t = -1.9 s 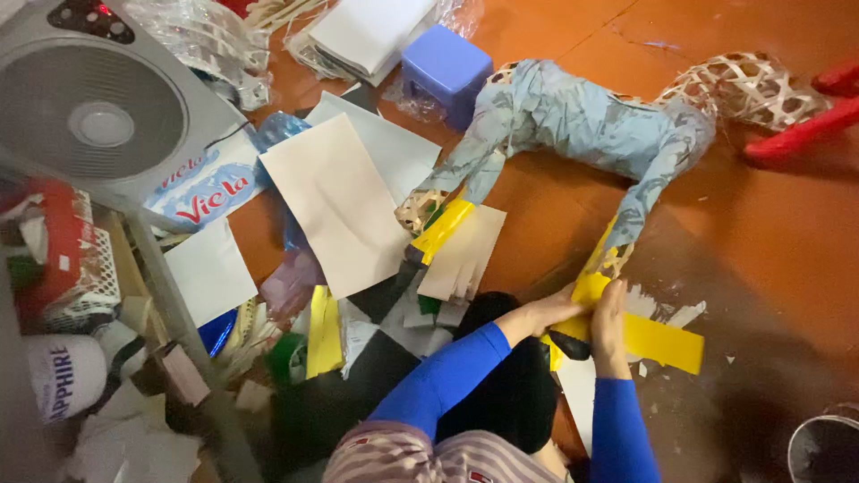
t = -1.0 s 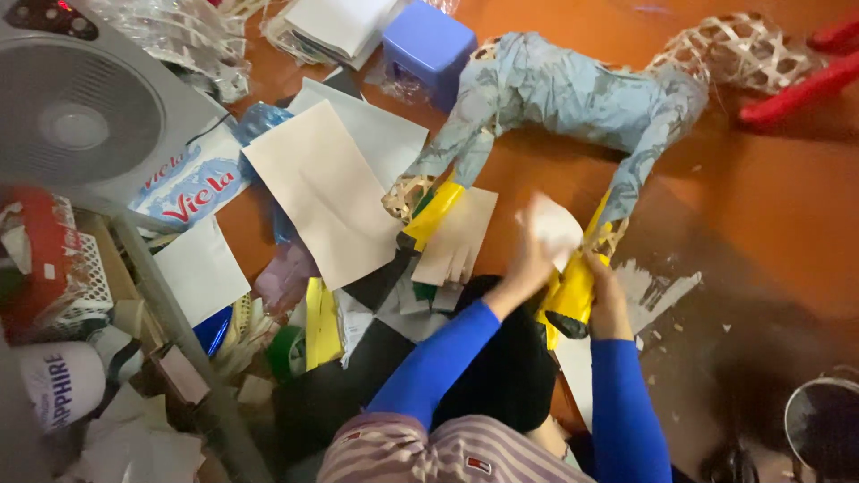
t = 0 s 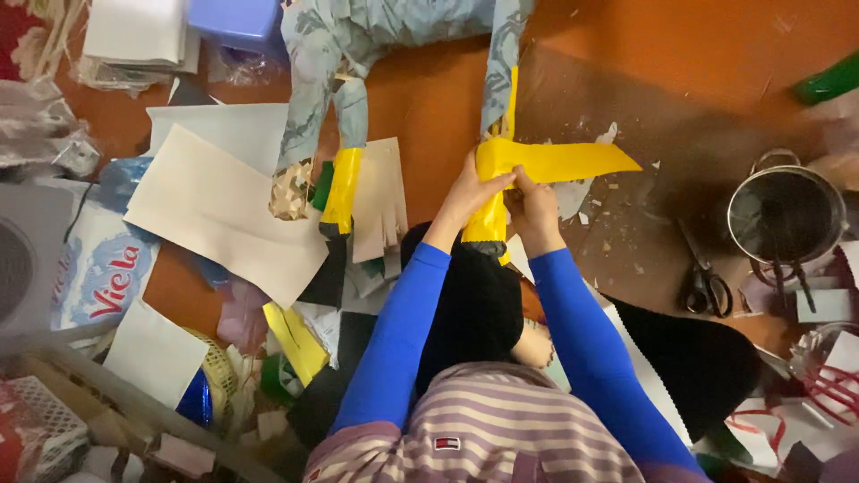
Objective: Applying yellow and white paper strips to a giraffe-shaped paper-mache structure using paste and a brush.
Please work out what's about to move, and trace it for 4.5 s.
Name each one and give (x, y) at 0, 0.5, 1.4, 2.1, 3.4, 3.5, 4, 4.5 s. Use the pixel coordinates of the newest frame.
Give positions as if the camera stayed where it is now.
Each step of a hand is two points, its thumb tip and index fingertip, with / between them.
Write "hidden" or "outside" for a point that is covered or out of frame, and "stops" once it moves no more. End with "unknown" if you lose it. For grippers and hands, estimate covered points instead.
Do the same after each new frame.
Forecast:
paper-mache giraffe on a bamboo frame: (409, 20) (414, 22) (408, 13) (419, 7) (403, 12) (397, 13) (391, 18) (385, 18)
yellow paper strip with white back: (557, 161) (535, 172) (553, 87) (518, 133) (486, 128) stops
yellow paper strip with white back: (521, 262) (521, 262) (521, 262) (521, 262) (521, 262) (521, 262) (521, 288) (519, 289)
left hand: (528, 176)/(490, 143) (518, 191)/(491, 148) (548, 119)/(542, 45) (514, 151)/(483, 132) (480, 111)/(472, 108) (483, 117)/(476, 119) (486, 101)/(471, 106) (480, 111)/(475, 105)
right hand: (513, 153)/(508, 171) (478, 150)/(494, 153) (509, 135)/(503, 129) (540, 143)/(526, 163) (546, 248)/(526, 230) (537, 283)/(558, 259) (520, 284)/(541, 263) (516, 284)/(538, 261)

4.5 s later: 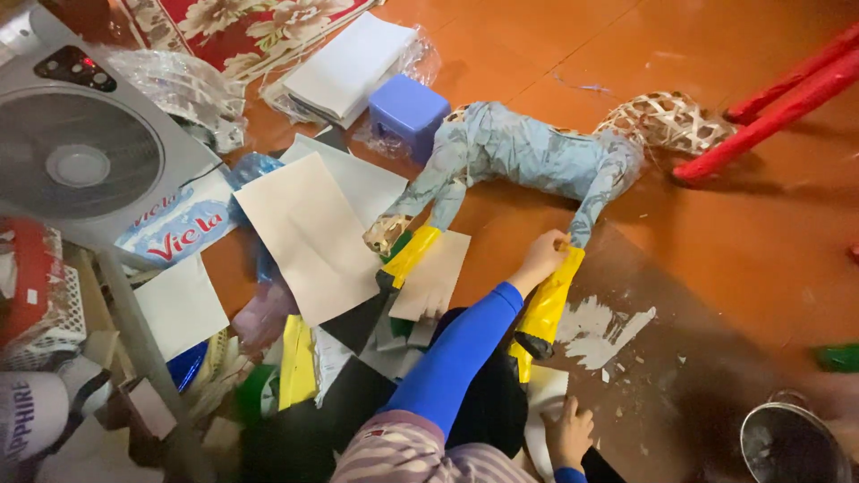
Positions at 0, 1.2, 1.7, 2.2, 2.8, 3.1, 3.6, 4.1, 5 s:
paper-mache giraffe on a bamboo frame: (533, 158) (537, 164) (530, 175) (527, 178) (544, 179) (550, 177) (537, 171) stops
yellow paper strip with white back: (570, 259) (578, 256) (576, 272) (571, 278) (574, 288) (574, 291) (569, 284) hidden hidden
yellow paper strip with white back: (544, 416) (585, 430) (587, 442) (609, 438) (699, 471) outside (711, 432) (656, 331) (641, 320)
left hand: (573, 249)/(570, 243) (583, 252)/(576, 254) (576, 272)/(567, 277) (572, 278)/(564, 281) (594, 283)/(561, 273) (583, 285)/(562, 277) (569, 280)/(555, 272) (576, 281)/(573, 272) (566, 268)/(556, 270)
right hand: (538, 411)/(567, 399) (598, 402)/(607, 417) (618, 415)/(610, 427) (642, 387)/(643, 408) (735, 409)/(750, 423) (784, 435)/(792, 444) (735, 372)/(731, 367) (580, 276)/(570, 260) (605, 268)/(599, 270)

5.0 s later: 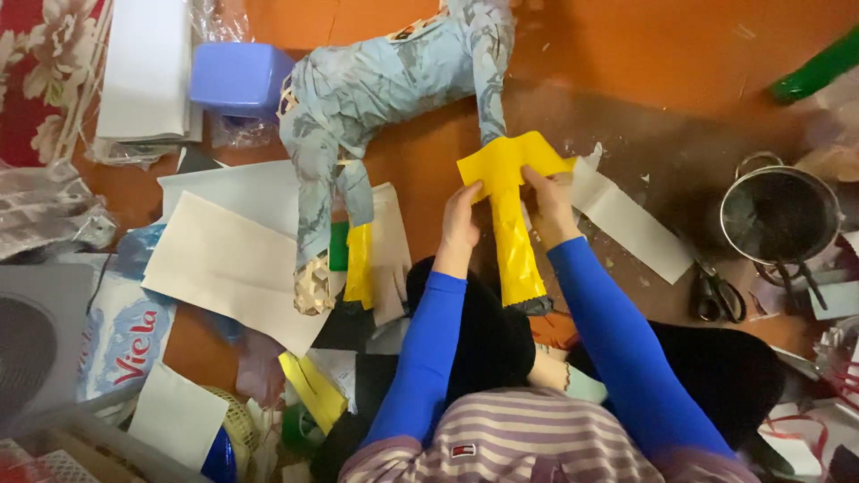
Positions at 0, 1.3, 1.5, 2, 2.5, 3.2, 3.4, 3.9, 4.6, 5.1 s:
paper-mache giraffe on a bamboo frame: (396, 83) (383, 87) (379, 87) (392, 80) (385, 84) (361, 112) (362, 110) (361, 118) (345, 125) (345, 121)
yellow paper strip with white back: (584, 185) (592, 200) (596, 206) (610, 204) (468, 162) (441, 179) (428, 170) (521, 46) (507, 153) (445, 169)
left hand: (485, 174)/(480, 176) (525, 161)/(479, 140) (514, 163)/(474, 143) (526, 175)/(486, 149) (502, 174)/(452, 149) (469, 178)/(464, 183) (435, 161)/(431, 168) (498, 141)/(476, 124) (483, 175)/(454, 168) (477, 177)/(443, 160)
right hand: (521, 155)/(518, 157) (520, 155)/(522, 161) (529, 164)/(531, 182) (492, 145)/(499, 148) (486, 157)/(491, 156) (458, 160)/(469, 164) (459, 167)/(482, 137) (489, 151)/(499, 154) (609, 179)/(602, 158) (442, 165)/(456, 165)

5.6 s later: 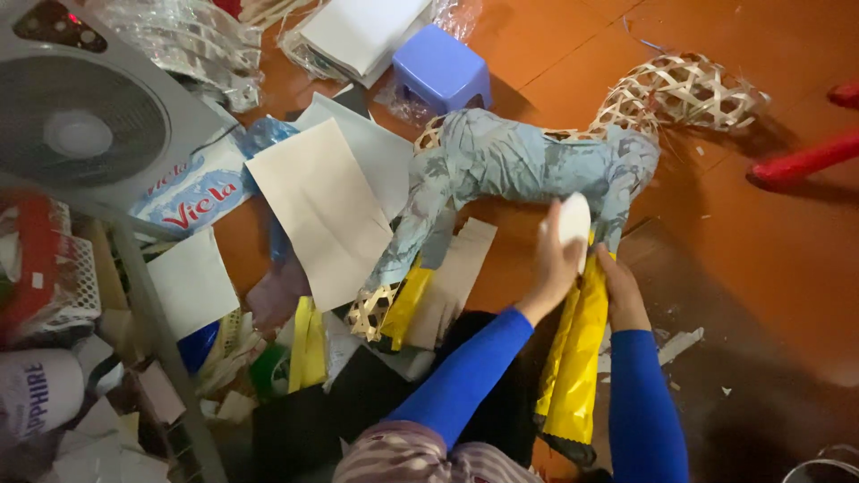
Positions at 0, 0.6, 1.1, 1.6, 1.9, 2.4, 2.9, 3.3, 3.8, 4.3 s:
paper-mache giraffe on a bamboo frame: (532, 168) (536, 168) (536, 167) (542, 171) (545, 171) (544, 170) (544, 168) (542, 173) (550, 166) (585, 178)
yellow paper strip with white back: (574, 225) (625, 222) (679, 260) (581, 243) (570, 210) (666, 221) (608, 227) (591, 204) (624, 201) (646, 207)
left hand: (593, 237)/(562, 202) (614, 259)/(591, 231) (613, 273)/(606, 257) (629, 283)/(605, 242) (598, 215)/(569, 178) (639, 237)/(606, 226) (622, 250)/(607, 226) (611, 209)/(574, 176) (617, 202)/(615, 208) (646, 199)/(640, 205)
right hand: (588, 246)/(595, 249) (630, 263)/(631, 261) (759, 302)/(778, 307) (585, 236)/(586, 247) (594, 232)/(612, 224) (634, 229)/(631, 245) (609, 218)/(599, 232) (607, 206)/(600, 207) (752, 445)/(757, 444) outside

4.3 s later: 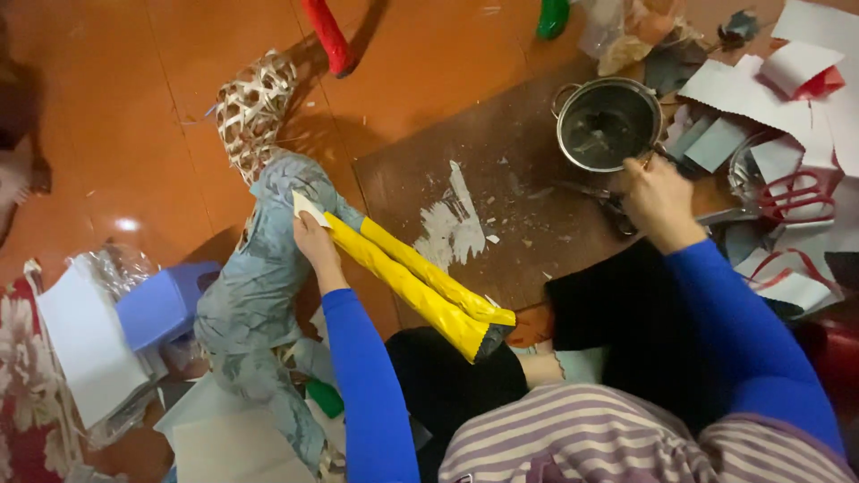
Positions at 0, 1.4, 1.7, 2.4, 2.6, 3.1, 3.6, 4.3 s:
paper-mache giraffe on a bamboo frame: (262, 262) (261, 282) (257, 279) (244, 282) (236, 281) (238, 288) (258, 271) (246, 278)
yellow paper strip with white back: (310, 209) (319, 219) (313, 214) (299, 203) (306, 199) (311, 208) (331, 195) (309, 219)
thin paste brush: (647, 160) (365, 206) (370, 226) hidden hidden hidden hidden hidden
left hand: (299, 212)/(310, 211) (334, 232)/(302, 208) (331, 232)/(298, 207) (305, 207)/(291, 192) (285, 200)/(284, 190) (275, 212)/(290, 206) (321, 205)/(314, 211) (314, 225)/(290, 238)
right hand: (629, 187)/(626, 174) (382, 215)/(376, 210) (392, 230)/(382, 221) (610, 183)/(620, 182) (579, 161)/(578, 157) (314, 224)/(334, 211) (338, 196)/(350, 192) (303, 225)/(327, 203)

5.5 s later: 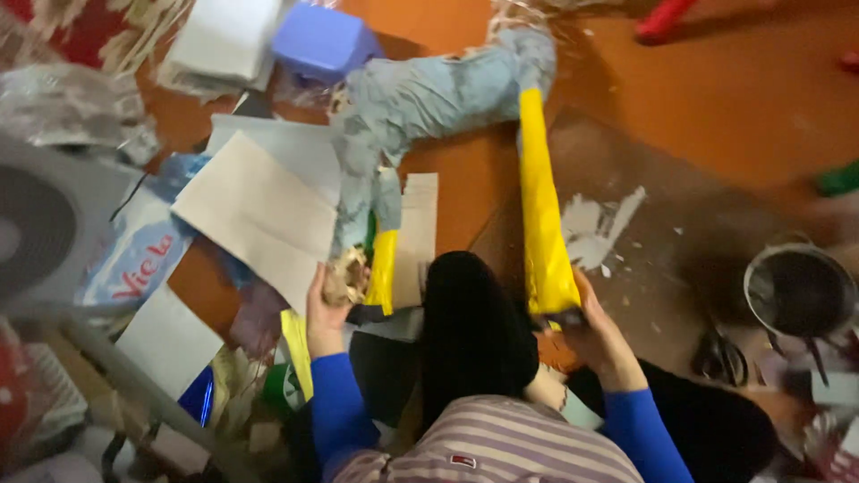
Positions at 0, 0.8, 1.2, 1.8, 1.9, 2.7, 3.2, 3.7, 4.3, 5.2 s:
paper-mache giraffe on a bamboo frame: (443, 102) (537, 46) (534, 53) (524, 51) (523, 47) (523, 51) (512, 99) (512, 41) (512, 40) (488, 141)
thin paste brush: hidden hidden (578, 273) (545, 231) (547, 232) (534, 233) (528, 233) (538, 268) (548, 303) (550, 307)
left hand: (321, 259)/(344, 252) (489, 189)/(511, 178) (491, 197)/(509, 198) (503, 194)/(532, 193) (510, 192)/(530, 192) (508, 192)/(519, 198) (498, 188)/(512, 196) (511, 226)/(524, 219) (524, 221)/(530, 216) (452, 244)/(448, 236)
right hand: (577, 294)/(559, 267) (682, 285)/(690, 276) (588, 274)/(583, 275) (553, 225)/(550, 233) (557, 231)/(553, 236) (545, 230)/(544, 231) (544, 242)/(542, 236) (608, 291)/(583, 285) (567, 302)/(564, 296) (551, 310)/(553, 310)

